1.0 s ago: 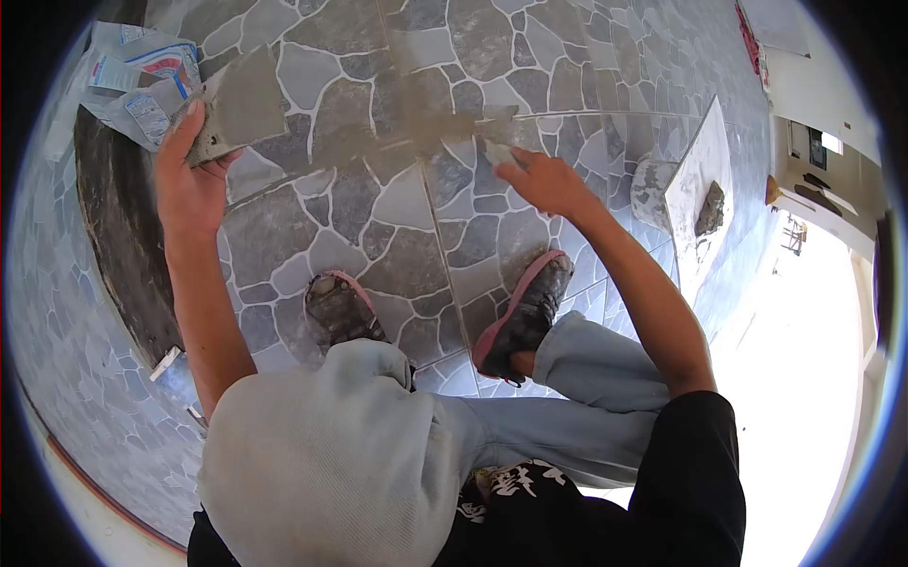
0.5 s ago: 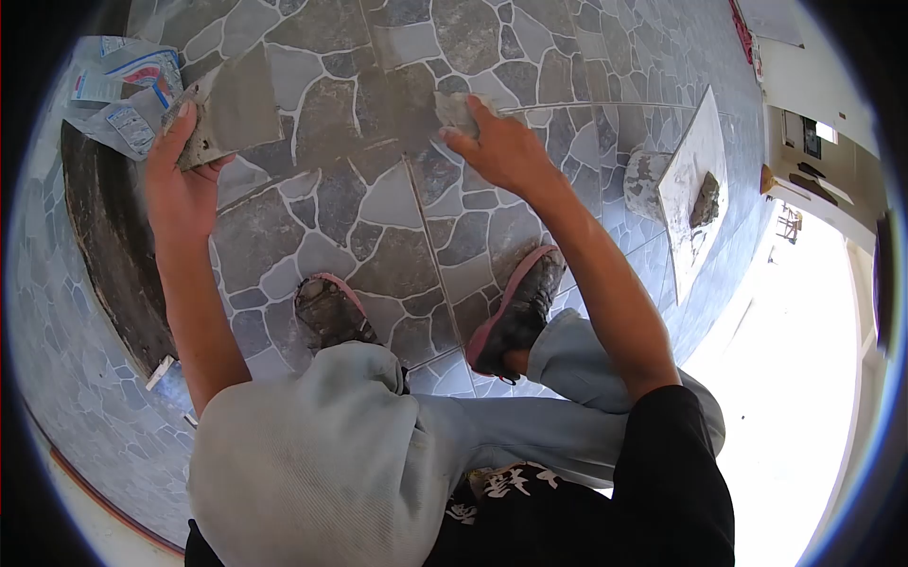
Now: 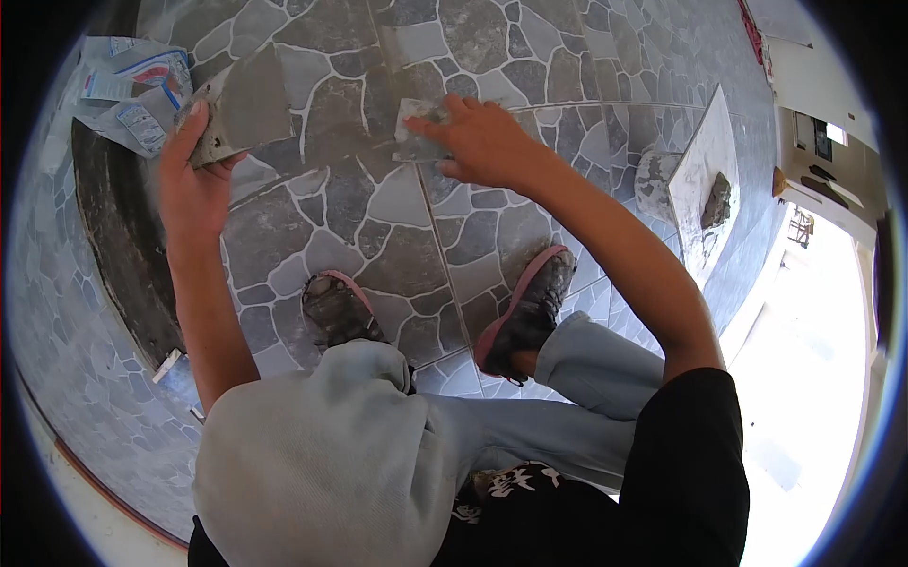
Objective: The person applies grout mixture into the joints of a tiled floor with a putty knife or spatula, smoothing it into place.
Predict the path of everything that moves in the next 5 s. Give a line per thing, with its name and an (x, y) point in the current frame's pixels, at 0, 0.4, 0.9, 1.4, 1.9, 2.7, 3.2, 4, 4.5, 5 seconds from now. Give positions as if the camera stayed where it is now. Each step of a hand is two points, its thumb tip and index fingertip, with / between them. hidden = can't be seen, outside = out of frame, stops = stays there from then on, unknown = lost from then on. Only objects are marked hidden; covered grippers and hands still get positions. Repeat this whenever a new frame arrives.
wide grout-covered scraper: (243, 105) (211, 121) (224, 108) (214, 120) (229, 114) (181, 136) (177, 138) (281, 163) (198, 126) (173, 135)
small gray grout spatula: (421, 130) (568, 117) (535, 152) (572, 100) (562, 96) (336, 183) (278, 184) (358, 147) (312, 184) (362, 167)
left hand: (191, 112)/(209, 96) (162, 134)/(178, 115) (175, 119)/(191, 100) (167, 134)/(183, 113) (173, 128)/(190, 110) (136, 158)/(154, 135) (133, 164)/(147, 138) (236, 160)/(254, 152) (152, 150)/(168, 128) (131, 163)/(145, 139)
right hand: (452, 160)/(419, 120) (581, 139)/(550, 104) (540, 178)/(536, 134) (585, 130)/(569, 91) (544, 106)/(563, 111) (319, 229)/(332, 165) (301, 208)/(279, 170) (376, 196)/(360, 125) (282, 212)/(335, 165) (332, 190)/(379, 160)

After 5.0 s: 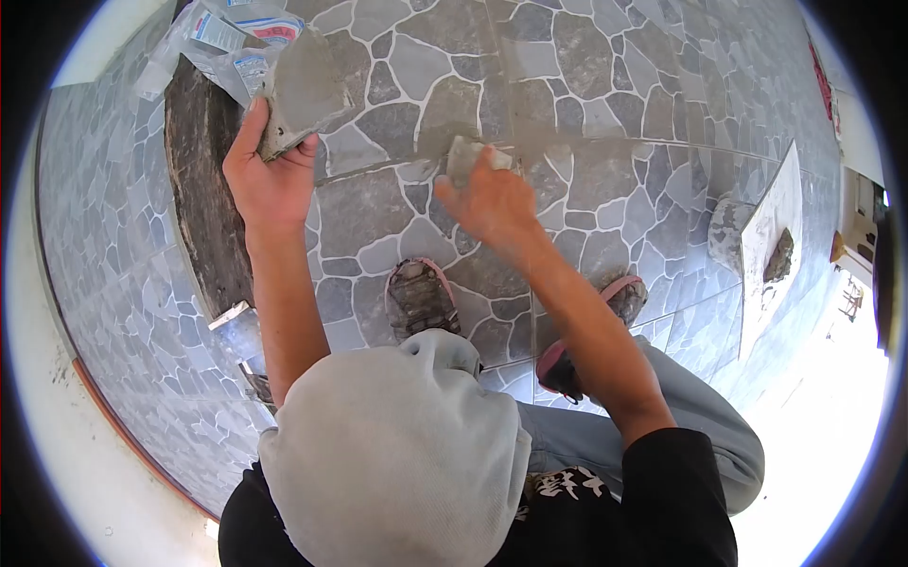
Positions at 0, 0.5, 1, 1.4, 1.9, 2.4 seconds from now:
wide grout-covered scraper: (304, 92) (331, 124) (331, 112) (343, 108) (354, 101) (322, 120)
small gray grout spatula: (477, 166) (527, 141) (511, 145) (494, 201) (447, 169) (552, 153)
left hand: (254, 106)/(272, 88) (283, 123)/(298, 110) (298, 107)/(312, 97) (304, 101)/(317, 87) (309, 96)/(323, 82) (282, 120)/(298, 104)
right hand: (447, 181)/(492, 163) (547, 162)/(497, 142) (506, 176)/(505, 125) (479, 219)/(497, 170) (460, 208)/(453, 159) (573, 181)/(545, 138)

